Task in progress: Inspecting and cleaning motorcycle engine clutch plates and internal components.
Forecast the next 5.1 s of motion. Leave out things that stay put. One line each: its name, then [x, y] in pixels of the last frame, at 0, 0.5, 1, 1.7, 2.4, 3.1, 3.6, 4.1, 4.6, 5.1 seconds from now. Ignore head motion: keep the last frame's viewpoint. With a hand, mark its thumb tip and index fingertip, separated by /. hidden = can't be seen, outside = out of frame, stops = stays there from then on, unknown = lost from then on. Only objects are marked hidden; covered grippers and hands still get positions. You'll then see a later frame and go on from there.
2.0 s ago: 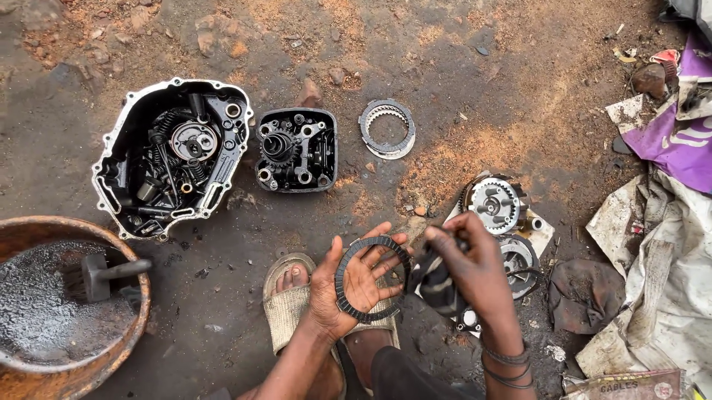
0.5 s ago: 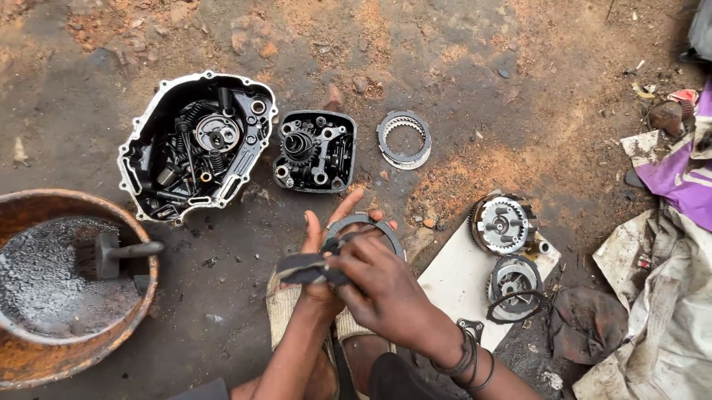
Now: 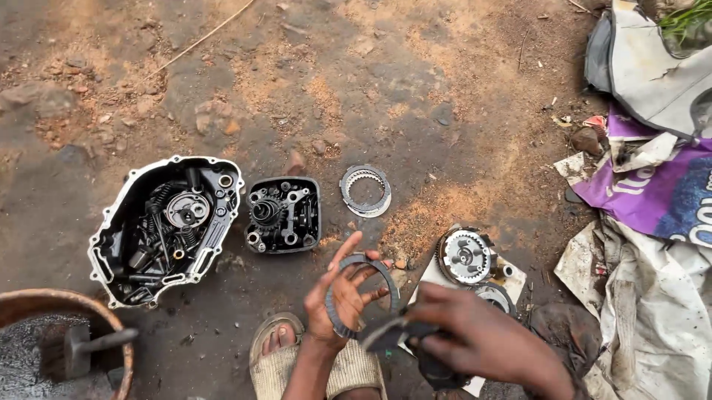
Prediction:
dark clutch friction plate: [363, 297] [369, 313] [365, 306] [384, 322] [360, 306] [350, 307] [343, 295] [412, 268] [381, 291] [385, 313]
dark striped rag: [417, 347] [356, 289] [351, 362] [414, 292] [407, 356] [389, 366] outside [395, 349] [432, 318] [413, 327]
left hand: [334, 270]/[361, 240] [333, 269]/[373, 250] [323, 273]/[369, 256] [361, 314]/[377, 262] [340, 305]/[345, 256] [335, 315]/[326, 259] [321, 307]/[301, 257] [327, 291]/[352, 250] [405, 330]/[344, 256] [350, 320]/[379, 268]
right hand: [428, 348]/[413, 331] [376, 298]/[376, 269] [368, 355]/[358, 335] [414, 285]/[414, 271] [407, 338]/[400, 319] [383, 339]/[384, 325] [384, 374]/[380, 372] [413, 303]/[404, 314] [390, 334]/[397, 324] [419, 300]/[420, 283]

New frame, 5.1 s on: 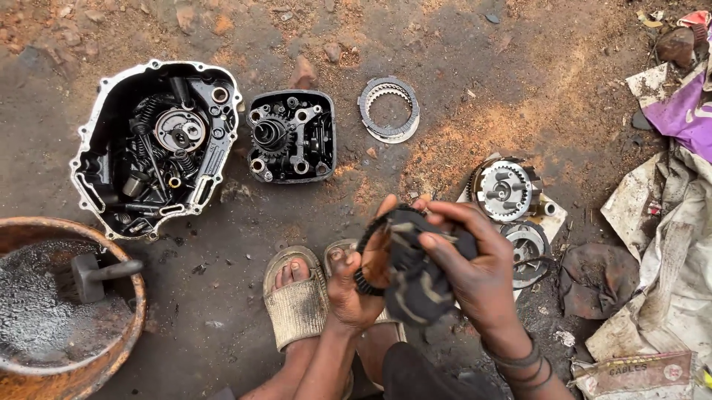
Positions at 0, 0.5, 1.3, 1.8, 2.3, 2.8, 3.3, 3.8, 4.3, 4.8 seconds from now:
dark clutch friction plate: [392, 251] [386, 243] [394, 245] [381, 247] [387, 241] [357, 242] [346, 238] [350, 241] [356, 240] [372, 244]
dark striped rag: [423, 267] [383, 281] [374, 284] [441, 273] [424, 262] [424, 301] [381, 330] [390, 292] [404, 242] [393, 252]
left hand: [352, 260]/[387, 199] [332, 246]/[380, 197] [355, 225]/[391, 202] [340, 225]/[374, 195] [345, 223]/[391, 195] [305, 228]/[354, 185] [302, 243]/[331, 190] [302, 241]/[336, 190] [306, 230]/[350, 188] [337, 240]/[372, 203]
right hand: [432, 239]/[435, 219] [381, 252]/[381, 233] [374, 251]/[375, 232] [398, 321]/[384, 299] [385, 294]/[379, 274] [429, 268]/[428, 248] [376, 297]/[377, 284] [377, 282]/[383, 272] [401, 215]/[405, 207] [371, 224]/[374, 210]

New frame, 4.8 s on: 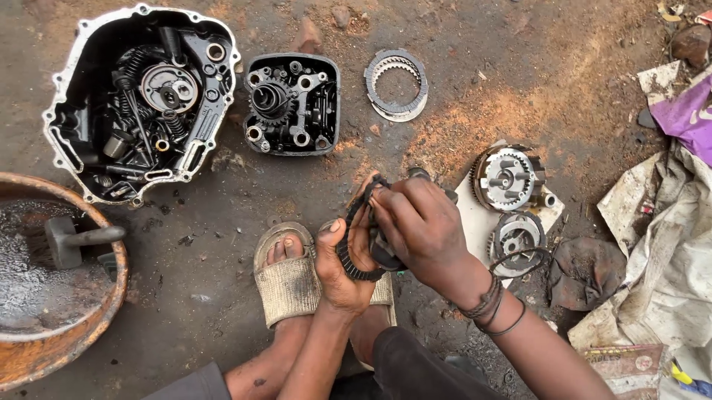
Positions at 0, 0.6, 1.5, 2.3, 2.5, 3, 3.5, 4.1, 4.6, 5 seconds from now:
dark clutch friction plate: [369, 229] [381, 231] [344, 228] [598, 248] [574, 258] [551, 259] [540, 267] [629, 269] [547, 236] [547, 236]
dark striped rag: [395, 239] [403, 237] [401, 321] [467, 291] [434, 255] [402, 232] [397, 229] [393, 230] [396, 230] [446, 252]
thin black metal ring: [521, 263] [521, 263] [521, 263] [521, 263] [521, 263] [521, 263] [516, 265] [584, 260] hidden hidden
left hand: [333, 224]/[370, 184] [349, 230]/[383, 188] [281, 216]/[339, 169] [472, 274]/[468, 250] [432, 229]/[434, 214] [394, 218]/[392, 203] [390, 213]/[388, 197] [387, 209]/[384, 194] [390, 214]/[387, 197] [437, 232]/[457, 210]
right hand: [372, 207]/[376, 193] [403, 206]/[407, 195] [397, 281]/[399, 289] [568, 278]/[550, 271] [570, 305]/[556, 298] [523, 282]/[516, 286] [535, 283]/[541, 285] [594, 291]/[585, 284] [547, 280]/[537, 303] [477, 267]/[471, 246]

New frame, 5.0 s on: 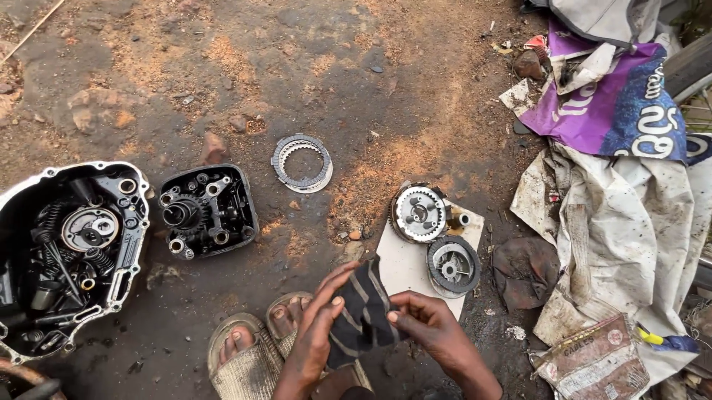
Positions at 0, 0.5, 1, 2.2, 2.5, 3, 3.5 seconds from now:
dark clutch friction plate: [300, 161] [300, 161] [300, 161] [292, 164] [309, 218] [333, 293] [319, 305]
dark striped rag: [360, 313] [382, 311] [379, 295] [393, 312] [411, 270] [388, 278] [380, 292]
left hand: [340, 299]/[356, 272] [334, 305]/[327, 279] [341, 261]/[352, 233] [277, 188]/[299, 167] [282, 184]/[283, 145] [332, 253]/[330, 209] [302, 262]/[282, 235]
right hand: [394, 317]/[387, 299] [431, 297]/[425, 298] [424, 293]/[406, 300] [400, 344]/[391, 323] [405, 272]/[389, 256] [372, 286]/[377, 254] [369, 291]/[359, 265]

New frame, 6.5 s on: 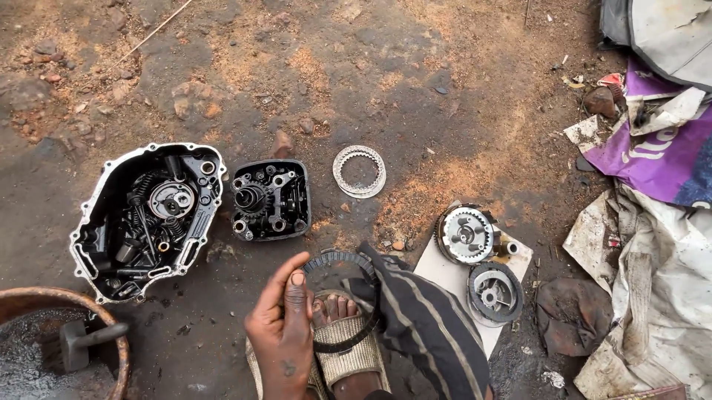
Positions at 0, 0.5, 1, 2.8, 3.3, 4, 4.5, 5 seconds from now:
dark clutch friction plate: [338, 301] [345, 301] [331, 276] [341, 314] [355, 308] [331, 308] [342, 308] [330, 316]
dark striped rag: hidden hidden hidden hidden hidden [441, 328] [378, 273] [373, 277]
left hand: [303, 276]/[305, 254] [311, 282]/[303, 258] [287, 267]/[274, 244] [301, 309]/[306, 245] [331, 342]/[338, 236] [266, 293]/[332, 249] [297, 291]/[350, 260] [286, 301]/[345, 261]

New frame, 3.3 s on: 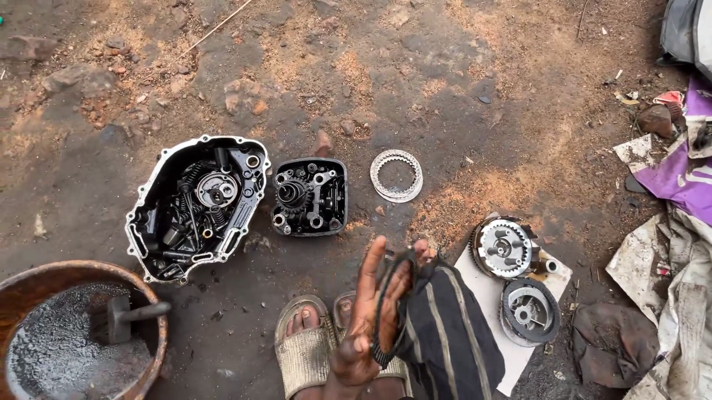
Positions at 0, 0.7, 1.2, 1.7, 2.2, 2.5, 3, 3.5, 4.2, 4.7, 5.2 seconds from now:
dark clutch friction plate: [395, 308] [368, 306] [377, 307] [367, 314] [352, 306] [364, 304] [382, 304] [371, 306] [336, 295] [356, 295] [353, 299]
dark striped rag: hidden [474, 333] [414, 275] [410, 278] [410, 288] [417, 342] [402, 302] [407, 296] [405, 328] [403, 295] [406, 292]
left hand: [375, 340]/[377, 236] [308, 287]/[370, 248] [334, 287]/[384, 260] [326, 296]/[381, 261] [332, 310]/[359, 252] [308, 287]/[370, 249] [316, 285]/[391, 257] [308, 273]/[381, 251] [257, 286]/[332, 240] [312, 297]/[335, 245] [316, 311]/[330, 248]

